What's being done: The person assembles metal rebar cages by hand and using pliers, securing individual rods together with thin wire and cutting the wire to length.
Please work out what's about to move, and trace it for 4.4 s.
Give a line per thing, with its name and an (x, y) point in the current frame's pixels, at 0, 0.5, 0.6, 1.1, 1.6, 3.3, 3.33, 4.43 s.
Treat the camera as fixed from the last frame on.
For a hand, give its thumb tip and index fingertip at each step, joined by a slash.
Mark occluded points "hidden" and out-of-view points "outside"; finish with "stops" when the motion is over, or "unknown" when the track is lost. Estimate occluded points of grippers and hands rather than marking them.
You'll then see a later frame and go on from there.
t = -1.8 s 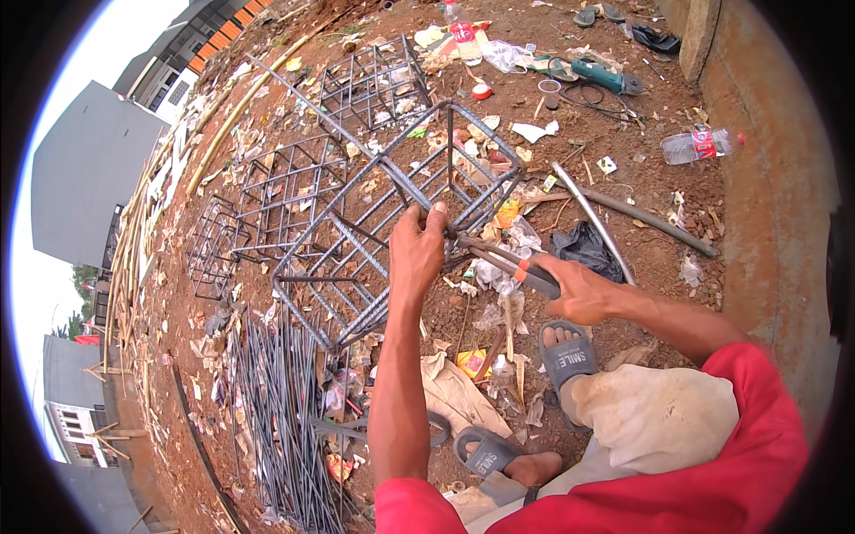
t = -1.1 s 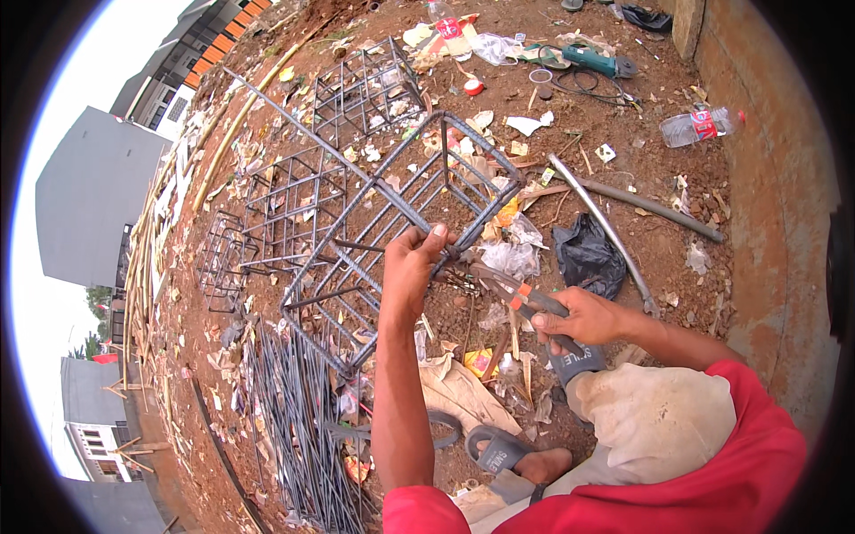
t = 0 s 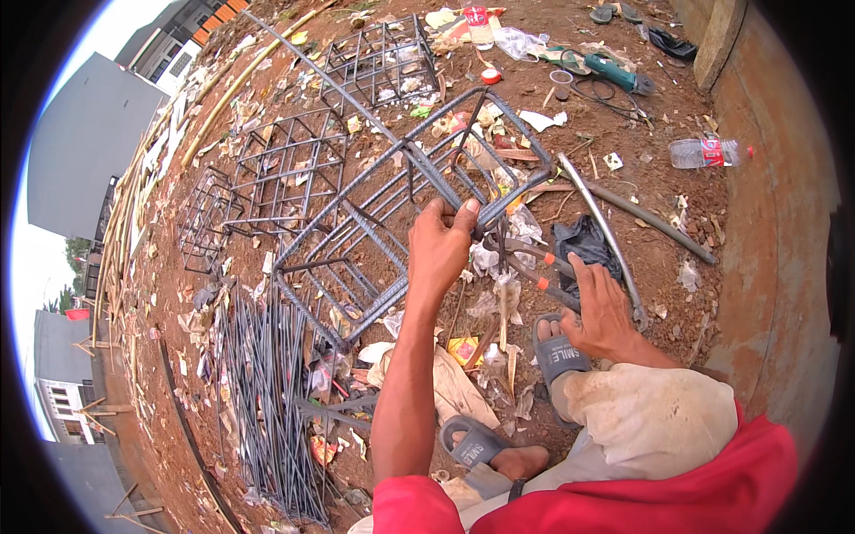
rebar grid cage: (407, 216) (404, 214) (405, 213) (409, 209) (413, 199) (419, 224) (422, 228) (440, 274)
orange and black pliers: (545, 271) (536, 280) (532, 284) (529, 284) (535, 289) (586, 310) stops
long hooked rebar rod: (341, 91) (342, 96) (343, 95) (346, 95) (357, 95) (322, 75) (324, 75) (571, 119)
left hand: (471, 204)/(462, 225) (468, 196)/(460, 219) (467, 195)/(458, 218) (465, 197)/(460, 218) (465, 191)/(462, 209) (503, 232)/(472, 233) (508, 236)/(476, 237) (570, 308)/(558, 293)
right hand: (570, 313)/(576, 262) (550, 325)/(542, 303) (549, 335)/(535, 320) (538, 319)/(536, 325) (538, 314)/(542, 310) (577, 137)/(580, 149) (571, 130)/(574, 144) (506, 167)/(506, 186)

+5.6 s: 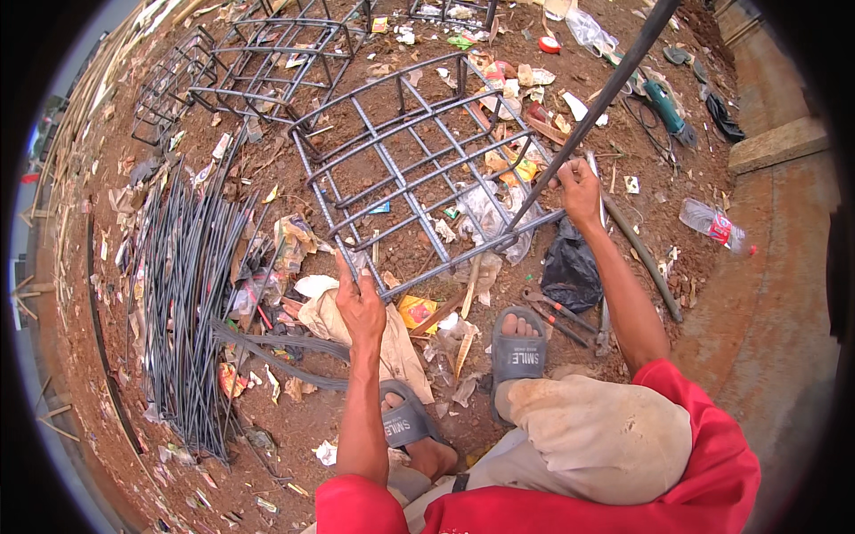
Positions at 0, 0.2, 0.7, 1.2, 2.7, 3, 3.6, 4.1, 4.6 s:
rebar grid cage: (425, 174) (433, 174) (399, 193) (411, 176) (395, 184) (436, 181) (453, 189) (479, 193) (476, 188)
long hooked rebar rod: (594, 113) (598, 108) (527, 187) (556, 172) (557, 134) (587, 130) (562, 118) (554, 95) (551, 95)
long hooked rebar rod: hidden hidden hidden hidden (175, 388) (126, 355) hidden (452, 45) (428, 41)
left hand: (360, 274)/(338, 252) (370, 283)/(349, 257) (361, 278)/(338, 262) (248, 370)/(233, 364) (187, 397)/(186, 399) (129, 388)/(134, 393) unknown
right hand: (557, 162)/(557, 172) (554, 158)/(556, 168) (559, 158)/(560, 166) (569, 162)/(569, 157) (560, 157)/(563, 160) (557, 163)/(561, 168) (552, 160)/(556, 165) stops

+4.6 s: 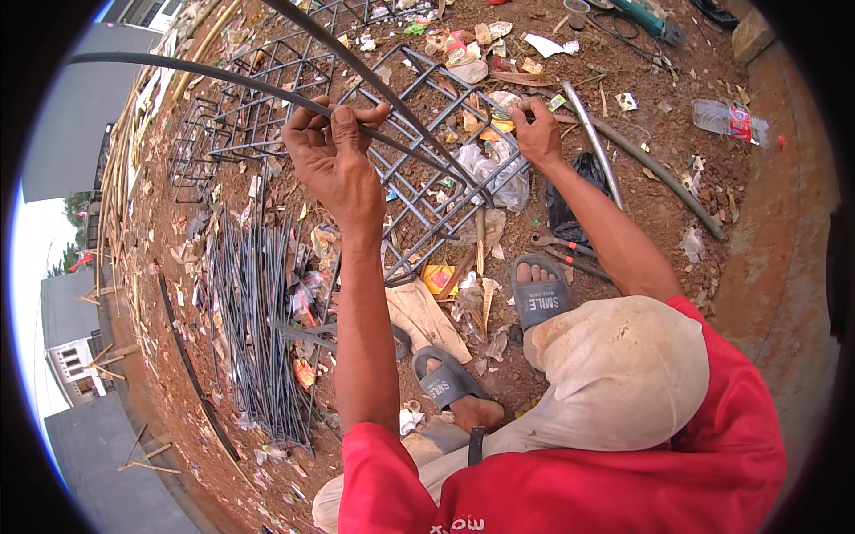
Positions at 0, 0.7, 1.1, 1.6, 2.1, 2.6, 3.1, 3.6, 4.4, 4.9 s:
long hooked rebar rod: (374, 80) (394, 98) (405, 104) (401, 102) (337, 49) stops
long hooked rebar rod: (287, 96) (254, 121) (258, 135) (270, 124) (268, 112) (231, 118) (251, 98) (262, 80) (274, 80) (262, 82)
short piece of thin tie wire: hidden hidden hidden hidden hidden (495, 218) (435, 213) (442, 205) (467, 211) (476, 217)
left hand: (345, 110)/(327, 104) (396, 165)/(381, 160) (393, 188)/(380, 181) (413, 206)/(409, 201) (410, 203)/(414, 204) (423, 225)/(414, 207) (438, 219)/(424, 208) (435, 207)/(435, 202) (440, 210)/(438, 204) (439, 214)/(437, 203)
right hand: (509, 109)/(518, 114) (511, 107)/(521, 111) (513, 108)/(522, 111) (513, 107)/(522, 110) (542, 106)/(551, 109) (511, 233)/(510, 227) (448, 215)/(447, 209) (459, 214)/(456, 205) (492, 209)/(492, 197) (501, 220)/(507, 211)

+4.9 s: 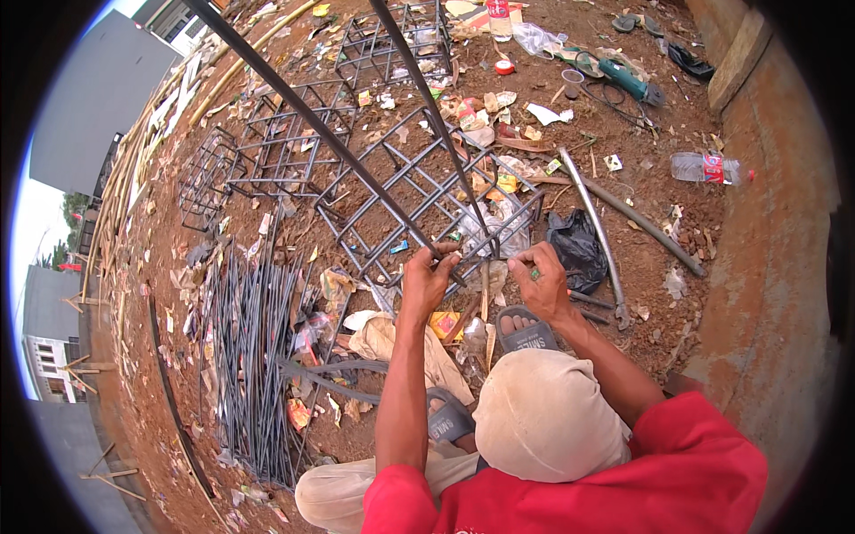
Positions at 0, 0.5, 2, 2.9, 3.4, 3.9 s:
long hooked rebar rod: (310, 117) (274, 146) (261, 223) (272, 204) (273, 198) (295, 179)
short piece of thin tie wire: (488, 260) (464, 258) (445, 280) stops
left hand: (455, 258)/(453, 249) (455, 273)/(450, 248) (443, 296)/(445, 269) (441, 282)/(440, 262) (441, 277)/(442, 262) (442, 283)/(424, 262)
right hand: (511, 262)/(515, 255) (482, 242)/(476, 247) (462, 278)/(447, 272) (461, 275)/(456, 269) (460, 284)/(462, 287) (455, 285)/(454, 288)

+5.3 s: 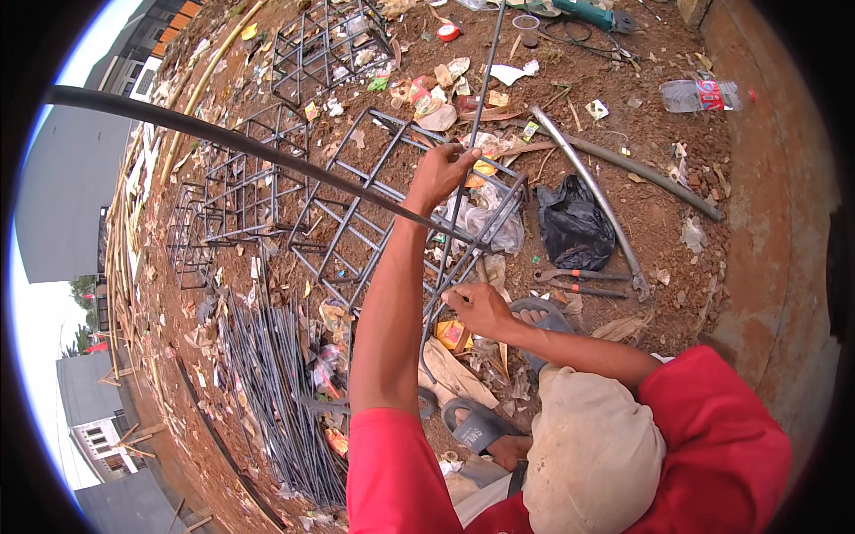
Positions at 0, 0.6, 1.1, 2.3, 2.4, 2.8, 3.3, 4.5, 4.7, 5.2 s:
long hooked rebar rod: (472, 147) (295, 153) (349, 340) (263, 248) (255, 239) (298, 249) (220, 255) (203, 303) (227, 302) (261, 295)
short piece of thin tie wire: (441, 296) (444, 294) (445, 293) (449, 296) (447, 294) (449, 295) (447, 293) (444, 291) (445, 294) (458, 294)
left hand: (480, 146)/(469, 150) (281, 146)/(333, 137) (227, 313)/(301, 267) (256, 271)/(313, 252) (258, 264)/(314, 246) (311, 250)/(349, 253) (428, 279)/(430, 277) (425, 286)/(425, 282) stops
right hand: (449, 293)/(457, 303) (450, 293)/(456, 299) (454, 287)/(462, 289) (456, 290)/(465, 288) (456, 287)/(465, 289) (455, 284)/(462, 302) (455, 289)/(455, 302) (449, 294)/(451, 304) (459, 289)/(447, 309) (602, 298)/(594, 277)

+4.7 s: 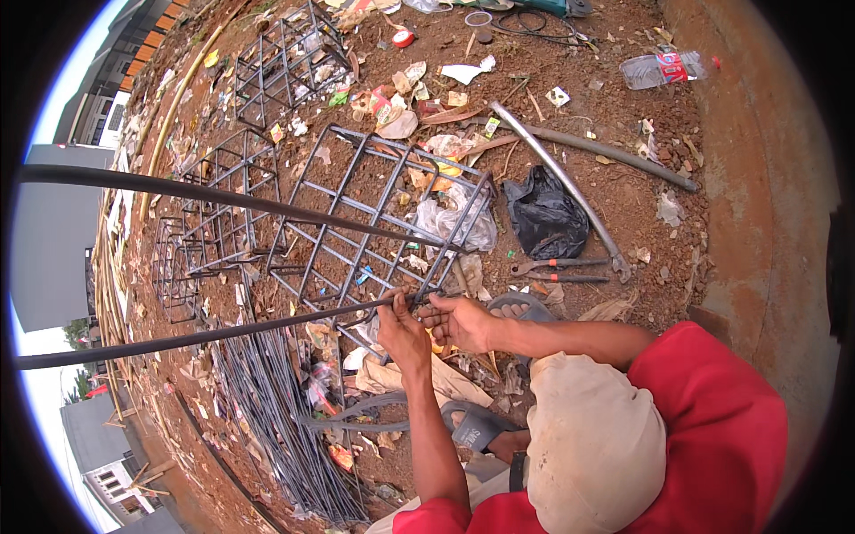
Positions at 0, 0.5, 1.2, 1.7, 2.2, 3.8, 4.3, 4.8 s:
orange and black pliers: (554, 270) (554, 270) (519, 307) (481, 280) (488, 318) (480, 326) (483, 320) (485, 299)
long hooked rebar rod: (207, 336) (239, 326) (291, 241) (327, 181) (328, 180) (219, 256) (233, 288) (230, 295)
left hand: (399, 297)/(399, 292) (398, 297)/(399, 292) (406, 295)/(404, 286) (409, 287)/(403, 281) (411, 291)/(407, 285) (412, 290)/(416, 287) stops
right hand: (433, 296)/(424, 317) (581, 285)/(570, 265) (548, 316)/(529, 303) (505, 291)/(489, 261) (512, 327)/(503, 321) (494, 338)/(494, 346) (514, 356)/(500, 338) (520, 324)/(519, 295)

